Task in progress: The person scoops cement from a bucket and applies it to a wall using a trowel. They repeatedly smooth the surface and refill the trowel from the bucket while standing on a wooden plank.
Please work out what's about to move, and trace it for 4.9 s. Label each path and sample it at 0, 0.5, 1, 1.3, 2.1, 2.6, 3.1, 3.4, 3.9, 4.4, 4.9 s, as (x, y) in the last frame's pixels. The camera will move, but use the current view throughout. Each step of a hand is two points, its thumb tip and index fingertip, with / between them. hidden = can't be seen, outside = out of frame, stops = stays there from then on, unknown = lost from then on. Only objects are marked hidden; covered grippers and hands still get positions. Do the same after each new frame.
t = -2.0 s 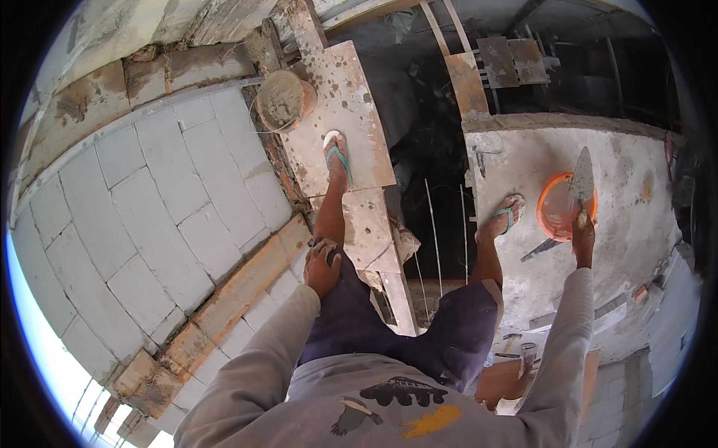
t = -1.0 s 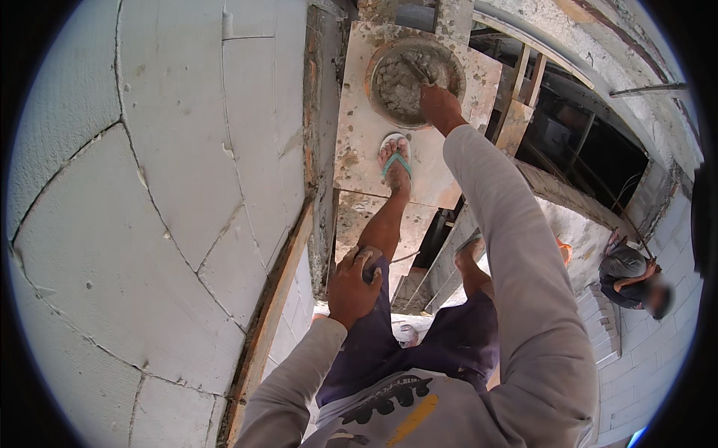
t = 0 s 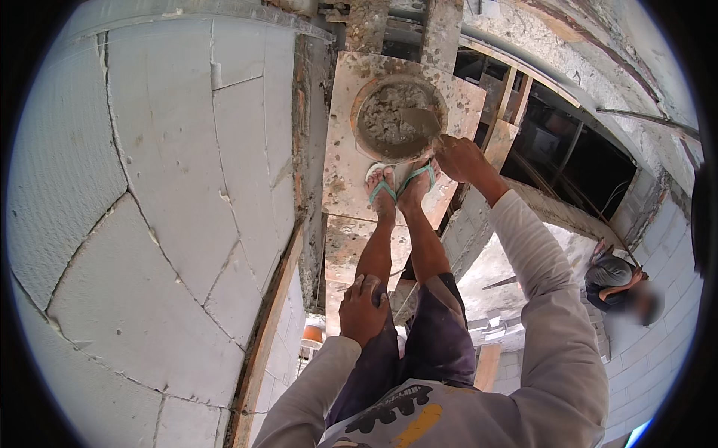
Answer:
pointed trowel with wooden handle: (422, 122) (409, 128) (417, 108) (420, 107) (400, 137) (392, 142) (432, 128) (498, 99) (437, 104) (418, 122) (426, 114)
left hand: (382, 298)/(371, 280) (385, 298)/(372, 282) (385, 297)/(374, 282) (381, 296)/(370, 279) (374, 290)/(365, 273) (370, 284)/(360, 266) (372, 283)/(363, 265) (373, 282)/(364, 264) (372, 286)/(363, 268) (364, 292)/(356, 276) (361, 293)/(353, 276)
right hand: (434, 147)/(432, 144) (434, 141)/(436, 141) (431, 128)/(433, 120) (427, 127)/(433, 124) (422, 161)/(429, 151) (423, 167)/(422, 152) (462, 164)/(460, 153) (513, 141)/(514, 135) (466, 142)/(465, 124) (417, 145)/(424, 145) (436, 127)/(440, 127)

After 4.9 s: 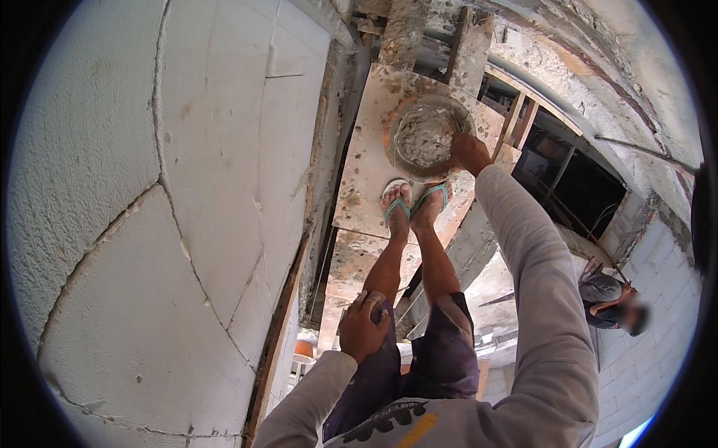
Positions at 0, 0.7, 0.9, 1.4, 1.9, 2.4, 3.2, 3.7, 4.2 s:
pointed trowel with wooden handle: (451, 137) (432, 154) (443, 140) (454, 126) (454, 139) (495, 203) hidden hidden hidden
cement-coated bucket with wire handle: (430, 137) (430, 137) (430, 137) (430, 137) (426, 135) (500, 221) hidden outside outside
right hand: (460, 150)/(462, 150) (451, 157)/(443, 163) (461, 165)/(462, 156) (470, 148)/(470, 143) (474, 172)/(474, 159) (501, 231)/(502, 216) unknown

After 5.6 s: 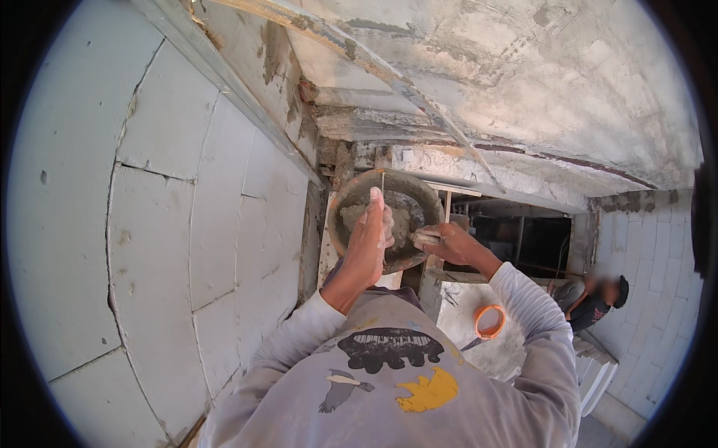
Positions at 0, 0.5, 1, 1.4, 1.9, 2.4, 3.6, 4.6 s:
pointed trowel with wooden handle: (404, 233) (405, 179) hidden hidden (411, 80) (406, 184) (414, 147) hidden
cement-coated bucket with wire handle: (385, 220) (312, 195) (287, 214) (284, 218) (286, 204) (352, 194) (289, 201) (280, 205)
left hand: (371, 191)/(385, 224) (299, 163)/(329, 195) (269, 188)/(292, 208) (275, 189)/(292, 207) (297, 171)/(317, 189) (412, 185)/(398, 210) (273, 177)/(298, 202) (299, 192)/(302, 205)
right hand: (421, 247)/(421, 233) (462, 196)/(457, 189) unknown

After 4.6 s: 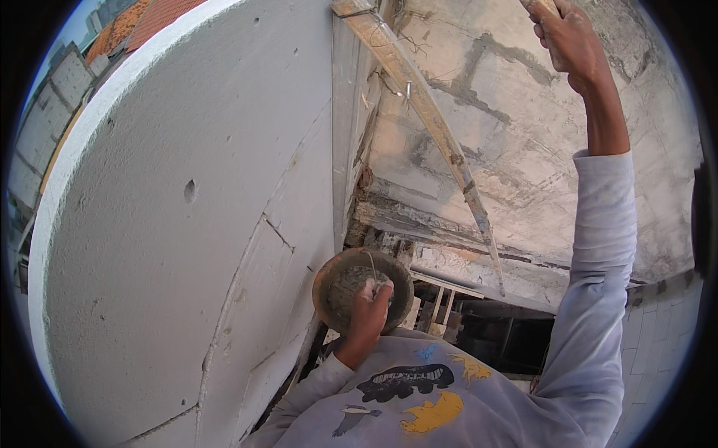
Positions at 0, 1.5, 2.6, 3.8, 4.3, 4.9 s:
pointed trowel with wooden handle: (541, 7) (522, 314) (443, 298) (545, 147) (440, 306) (447, 320)
cement-coated bucket with wire handle: (362, 291) (448, 327) (413, 293) (385, 291) (434, 301) (433, 301)
left hand: (385, 284)/(382, 295) (432, 326)/(424, 313) (392, 315)/(388, 298) (371, 312)/(363, 300) (418, 316)/(416, 298) (410, 318)/(406, 297)
right hand: outside/(515, 9) (503, 350)/(504, 345) (480, 321)/(478, 308) (583, 198)/(580, 181) (453, 327)/(460, 317) (465, 336)/(464, 323)

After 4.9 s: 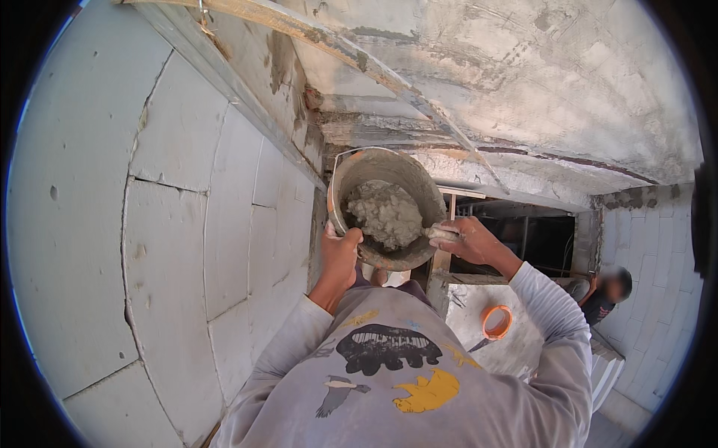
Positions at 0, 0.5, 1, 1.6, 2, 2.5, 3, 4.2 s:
pointed trowel with wooden handle: (411, 228) (437, 92) (419, 83) (400, 74) (391, 201) (396, 240) (393, 200) hidden
cement-coated bucket with wire handle: (386, 208) (357, 191) (329, 200) (340, 199) (374, 209) (385, 214) (367, 196) (333, 212)
left hand: (361, 233)/(354, 210) (339, 217)/(329, 199) (317, 223)/(302, 210) (325, 222)/(314, 206) (355, 227)/(349, 208) (369, 232)/(360, 212) (345, 224)/(337, 203) (321, 226)/(306, 213)
right hand: (435, 246)/(435, 229) (531, 95)/(530, 101) unknown

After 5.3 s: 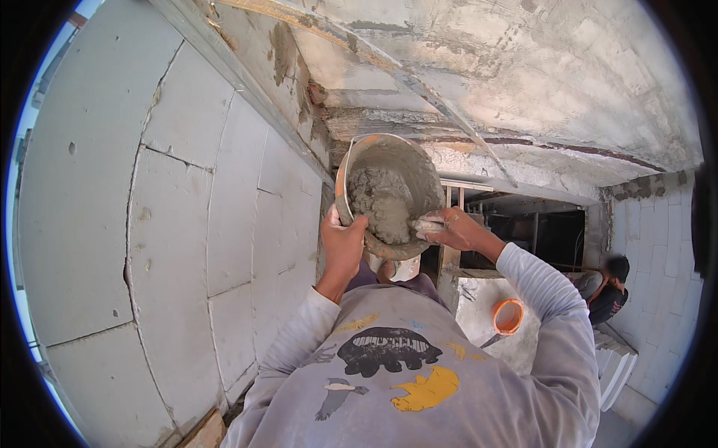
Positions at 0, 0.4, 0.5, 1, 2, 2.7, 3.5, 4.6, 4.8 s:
pointed trowel with wooden handle: (397, 221) (396, 169) (400, 145) hidden (407, 158) (365, 196) outside (413, 144) (418, 175)
cement-coated bucket with wire handle: (389, 196) (367, 167) (363, 155) (332, 149) (337, 189) (345, 167) (314, 124) (372, 174) (390, 171)
left hand: (364, 217)/(359, 197) (338, 196)/(332, 175) (334, 184)/(327, 163) (316, 175)/(308, 162) (328, 187)/(314, 176) (316, 175)/(308, 163) (288, 141)/(276, 133) (356, 173)/(352, 157) (371, 175)/(368, 165)
right hand: (422, 236)/(423, 222) (449, 189)/(451, 180) (460, 162)/(462, 158) unknown

